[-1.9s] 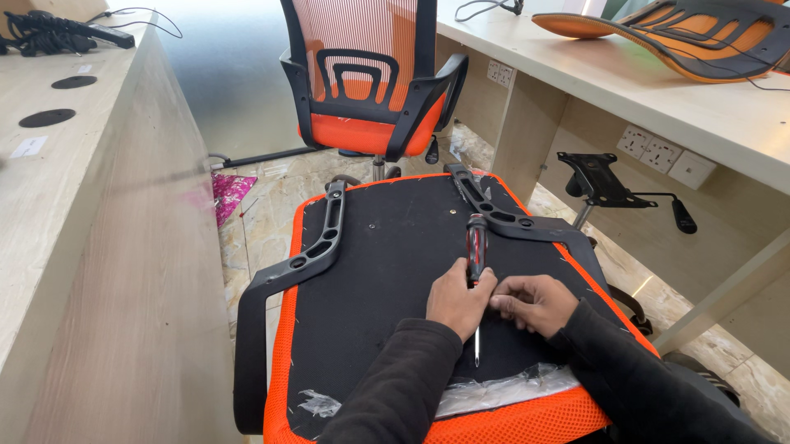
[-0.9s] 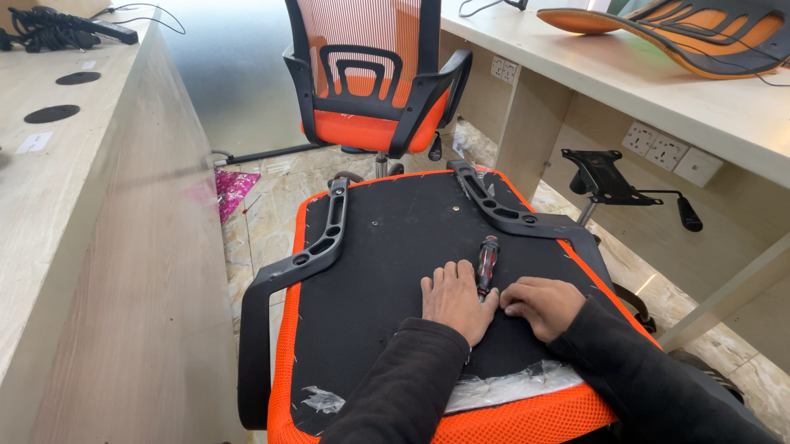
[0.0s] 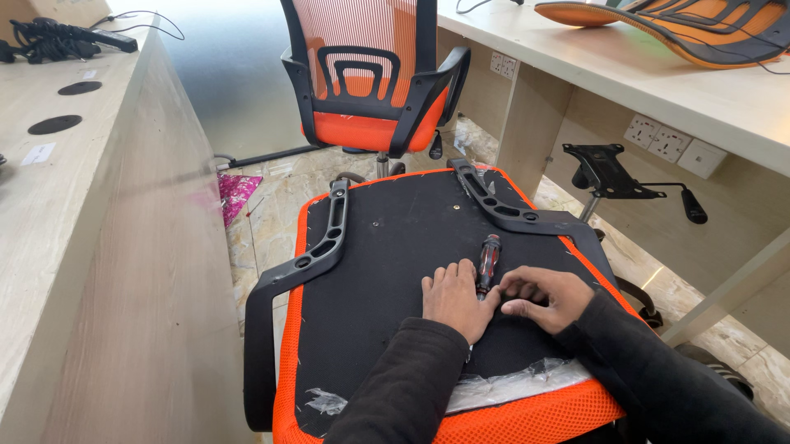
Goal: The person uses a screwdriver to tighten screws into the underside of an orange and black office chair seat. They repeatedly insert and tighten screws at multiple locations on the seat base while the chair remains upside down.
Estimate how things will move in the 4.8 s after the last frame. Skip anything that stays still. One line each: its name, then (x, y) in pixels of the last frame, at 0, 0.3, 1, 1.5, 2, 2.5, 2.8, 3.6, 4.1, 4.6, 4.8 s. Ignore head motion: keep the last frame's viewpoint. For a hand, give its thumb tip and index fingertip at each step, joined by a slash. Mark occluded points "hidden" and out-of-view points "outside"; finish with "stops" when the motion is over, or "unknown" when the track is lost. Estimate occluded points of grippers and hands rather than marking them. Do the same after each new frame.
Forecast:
right hand: (512, 310)/(506, 289) (516, 297)/(506, 288) (513, 314)/(508, 289) (511, 303)/(508, 297) (510, 316)/(513, 295) (513, 300)/(508, 287) (517, 298)/(508, 291) (514, 312)/(506, 308) (516, 314)/(504, 311) (517, 311)/(505, 307) (520, 309)/(506, 304)

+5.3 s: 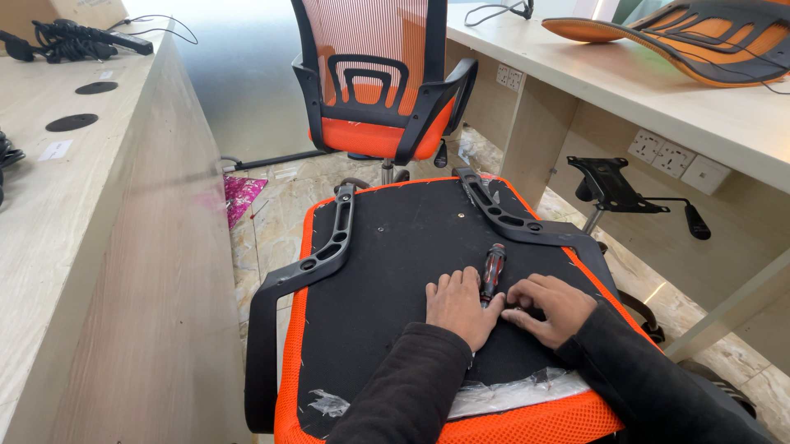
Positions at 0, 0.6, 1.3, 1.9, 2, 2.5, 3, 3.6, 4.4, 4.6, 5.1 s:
right hand: (515, 317)/(516, 301) (514, 324)/(512, 306) (522, 322)/(511, 316) (522, 322)/(511, 307) (521, 322)/(509, 307) (514, 318)/(508, 297) (518, 322)/(506, 290) (523, 320)/(507, 287) (520, 319)/(506, 292) (522, 321)/(506, 295) (517, 321)/(516, 306)

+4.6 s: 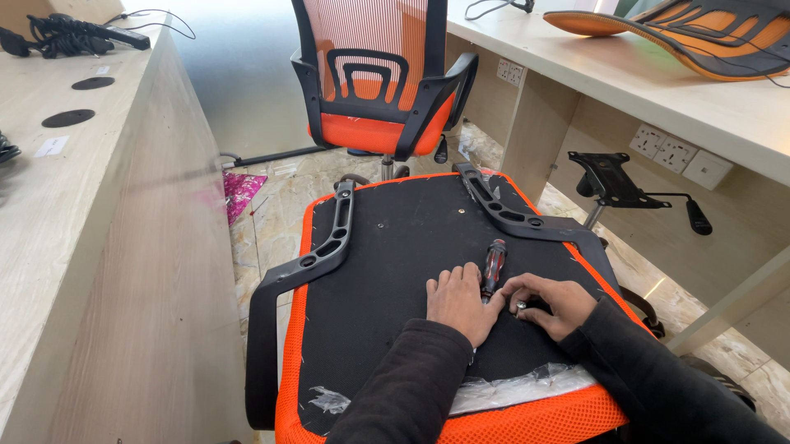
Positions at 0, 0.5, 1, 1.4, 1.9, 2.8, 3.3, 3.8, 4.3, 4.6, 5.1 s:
left hand: (505, 296)/(478, 285) (505, 296)/(479, 286) (504, 295)/(479, 287) (503, 293)/(477, 281) (504, 292)/(478, 283) (503, 293)/(476, 283) (503, 293)/(476, 282) (503, 296)/(477, 284) (503, 294)/(477, 282) (503, 294)/(477, 282) (488, 281)/(486, 267)
right hand: (523, 317)/(506, 291) (517, 317)/(516, 302) (525, 317)/(510, 274) (513, 315)/(521, 300) (514, 317)/(518, 301) (519, 315)/(511, 304) (521, 316)/(507, 303) (523, 314)/(511, 291) (512, 324)/(515, 299) (520, 306)/(516, 298) (512, 321)/(508, 308)

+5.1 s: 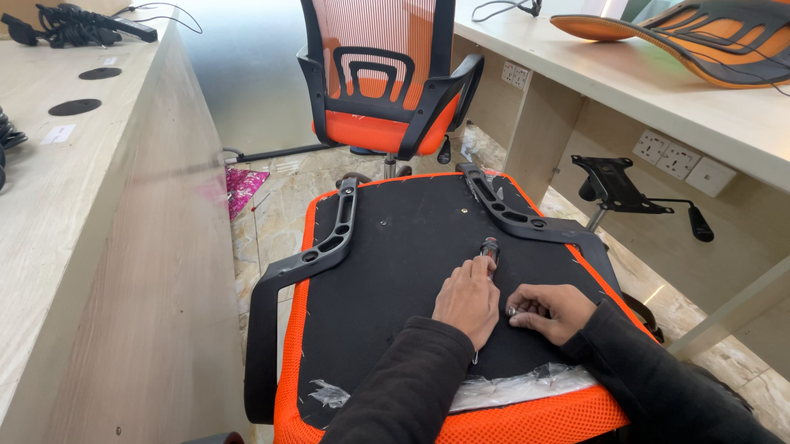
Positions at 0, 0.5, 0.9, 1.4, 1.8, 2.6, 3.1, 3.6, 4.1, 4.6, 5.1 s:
red and black screwdriver: (485, 279) (499, 279) (501, 277) (501, 275) (492, 276) stops
black screw: hidden hidden hidden hidden (543, 269) (540, 308) (529, 293) (526, 307) stops
left hand: (491, 282)/(489, 268) (501, 307)/(526, 257) (509, 318)/(521, 251) (526, 320)/(516, 247) (523, 318)/(523, 304) (514, 301)/(509, 303) (505, 285)/(508, 280) stops
right hand: (513, 322)/(509, 310) (523, 298)/(519, 297) (520, 308)/(511, 291) (524, 293)/(517, 283) (558, 258)/(552, 255) (541, 318)/(529, 312) (537, 303)/(535, 291) (529, 315)/(522, 307) (524, 317)/(522, 309) (517, 327)/(513, 296) (515, 325)/(518, 304)

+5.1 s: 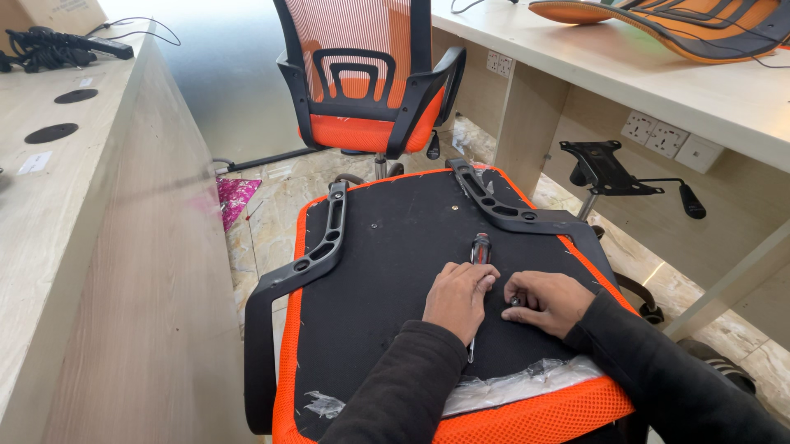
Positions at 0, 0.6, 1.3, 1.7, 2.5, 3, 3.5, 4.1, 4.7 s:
red and black screwdriver: (478, 271) (478, 278) (477, 281) (472, 280) (502, 237) (542, 218) (528, 224) (540, 232) (532, 227)
left hand: (490, 278)/(495, 276) (475, 278)/(484, 263) (490, 289)/(464, 280) (481, 281)/(461, 285) (491, 251)/(498, 254) (490, 267)/(496, 279) (508, 296)/(508, 284) (521, 297)/(522, 286) (520, 297)/(524, 292)
right hand: (507, 318)/(510, 297) (510, 305)/(508, 295) (509, 310)/(517, 300) (505, 314)/(522, 302) (507, 297)/(497, 288) (527, 278)/(521, 265) (518, 283)/(516, 273) (528, 272)/(520, 264) (524, 269)/(513, 264)

